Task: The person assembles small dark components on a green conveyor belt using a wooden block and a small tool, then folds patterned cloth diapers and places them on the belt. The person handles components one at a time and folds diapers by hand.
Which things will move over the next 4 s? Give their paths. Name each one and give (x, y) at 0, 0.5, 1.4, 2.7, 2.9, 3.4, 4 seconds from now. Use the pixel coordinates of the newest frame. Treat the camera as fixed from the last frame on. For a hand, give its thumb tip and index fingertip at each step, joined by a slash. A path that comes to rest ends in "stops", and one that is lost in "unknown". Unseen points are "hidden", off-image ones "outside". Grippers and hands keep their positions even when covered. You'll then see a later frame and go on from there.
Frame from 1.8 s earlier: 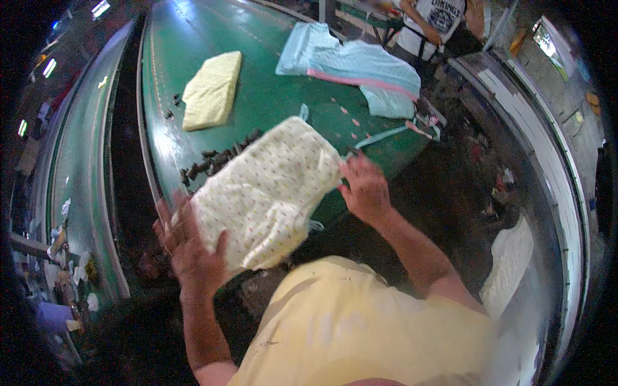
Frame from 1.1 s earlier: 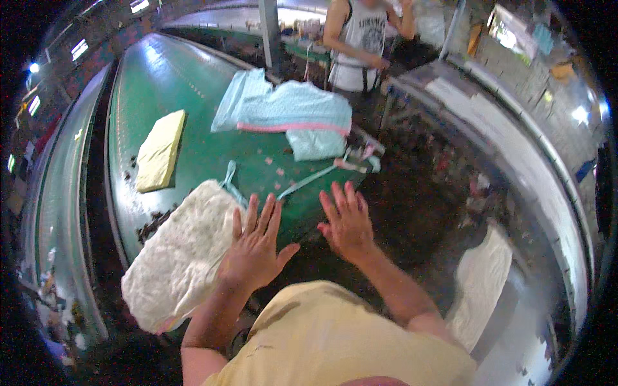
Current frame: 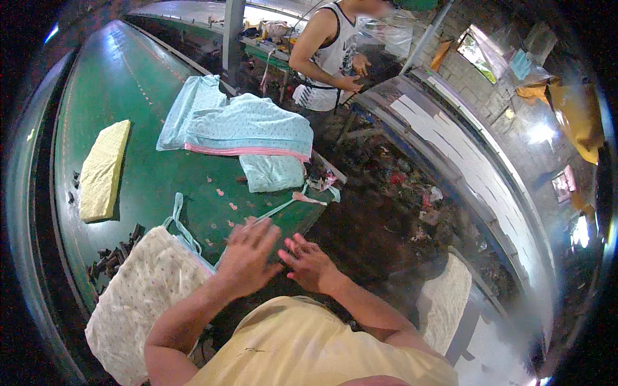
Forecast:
light blue patterned cloth piece: (251, 128) (251, 128) (251, 128) (255, 137) (252, 136) (262, 119) (253, 132)
left hand: (280, 267)/(277, 231) (443, 273)/(440, 267) (283, 152)/(275, 154) (283, 156)/(271, 163) (286, 161)/(271, 164) (301, 156)/(291, 153) (296, 153)/(299, 163)
right hand: (289, 274)/(280, 248) (311, 253)/(297, 242) (365, 212)/(356, 201) (369, 152)/(358, 148) (355, 136)/(344, 133) (309, 115)/(300, 114) (252, 100)/(249, 103)

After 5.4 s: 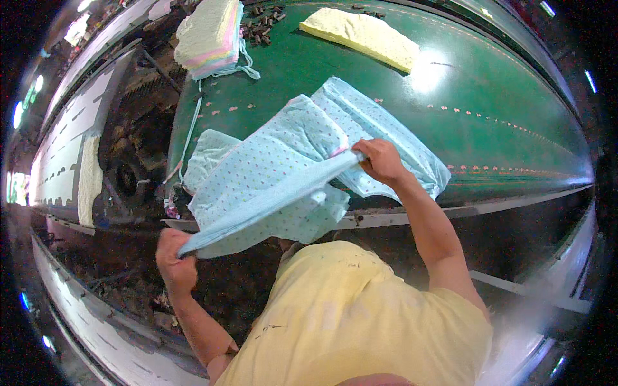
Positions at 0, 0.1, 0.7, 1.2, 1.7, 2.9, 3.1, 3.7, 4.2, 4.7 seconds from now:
light blue patterned cloth piece: (275, 198) (281, 209) (375, 186) (454, 166) (455, 128) stops
light blue patterned cloth piece: (270, 154) (270, 154) (270, 154) (270, 154) (270, 154) (259, 174) (257, 173) (260, 176) (259, 176) (262, 172)
left hand: (194, 245)/(190, 235) (187, 239)/(181, 235) (271, 204)/(263, 202) (380, 154)/(384, 143) (416, 92)/(408, 84) (330, 139)/(326, 141) (332, 133)/(327, 132) (331, 133)/(327, 132) (306, 135)/(302, 133) (322, 137)/(318, 135)
right hand: (359, 161)/(353, 152) (369, 177)/(367, 167) (477, 171)/(474, 158) (529, 164)/(530, 160) (496, 128)/(500, 121) (420, 146)/(415, 132) (398, 152)/(390, 138) (395, 151)/(390, 139) (391, 156)/(387, 142) (379, 144)/(375, 133)

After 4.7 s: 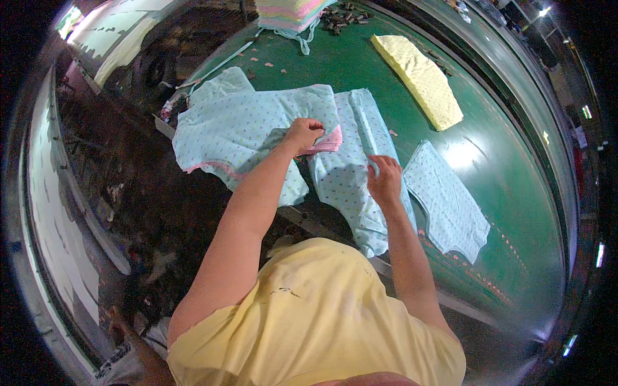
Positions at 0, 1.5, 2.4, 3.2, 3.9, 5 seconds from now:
light blue patterned cloth piece: (251, 127) (323, 106) (474, 202) (442, 207) (449, 206) (445, 203)
left hand: (322, 133)/(321, 129) (200, 105)/(211, 96) (434, 137)/(434, 133) (383, 166)/(373, 150) (423, 231)/(424, 229) (381, 236)/(371, 227)
right hand: (367, 169)/(369, 157) (423, 79)/(419, 69) (510, 239)/(509, 232) (464, 251)/(471, 239) (465, 219)/(475, 208) (441, 212)/(446, 202)

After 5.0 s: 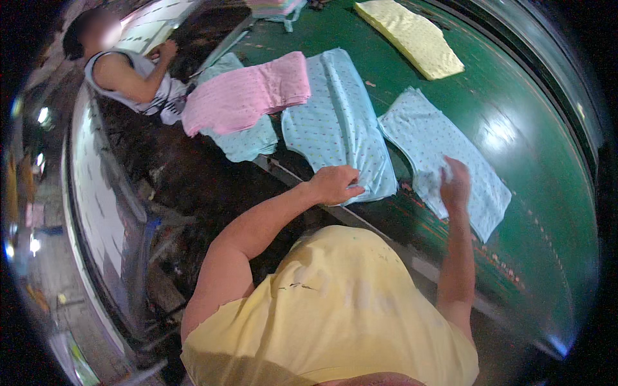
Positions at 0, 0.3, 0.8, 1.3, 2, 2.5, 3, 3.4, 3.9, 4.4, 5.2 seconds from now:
left hand: (359, 191)/(352, 182) (343, 199)/(343, 189) (346, 148)/(347, 129) (346, 71)/(348, 71) (345, 87)/(350, 86) (347, 93)/(351, 90) (345, 138)/(363, 119) (332, 137)/(346, 115) (340, 148)/(341, 115) (380, 196)/(393, 165) (309, 147)/(308, 128)
right hand: (441, 171)/(444, 159) (367, 187)/(371, 180) (382, 174)/(392, 176) (385, 177)/(389, 181) (379, 190)/(381, 190) (372, 194)/(379, 190) (391, 201)/(396, 199) (385, 209)/(387, 209) (385, 177)/(393, 183) (400, 184)/(409, 181) (378, 187)/(385, 185)

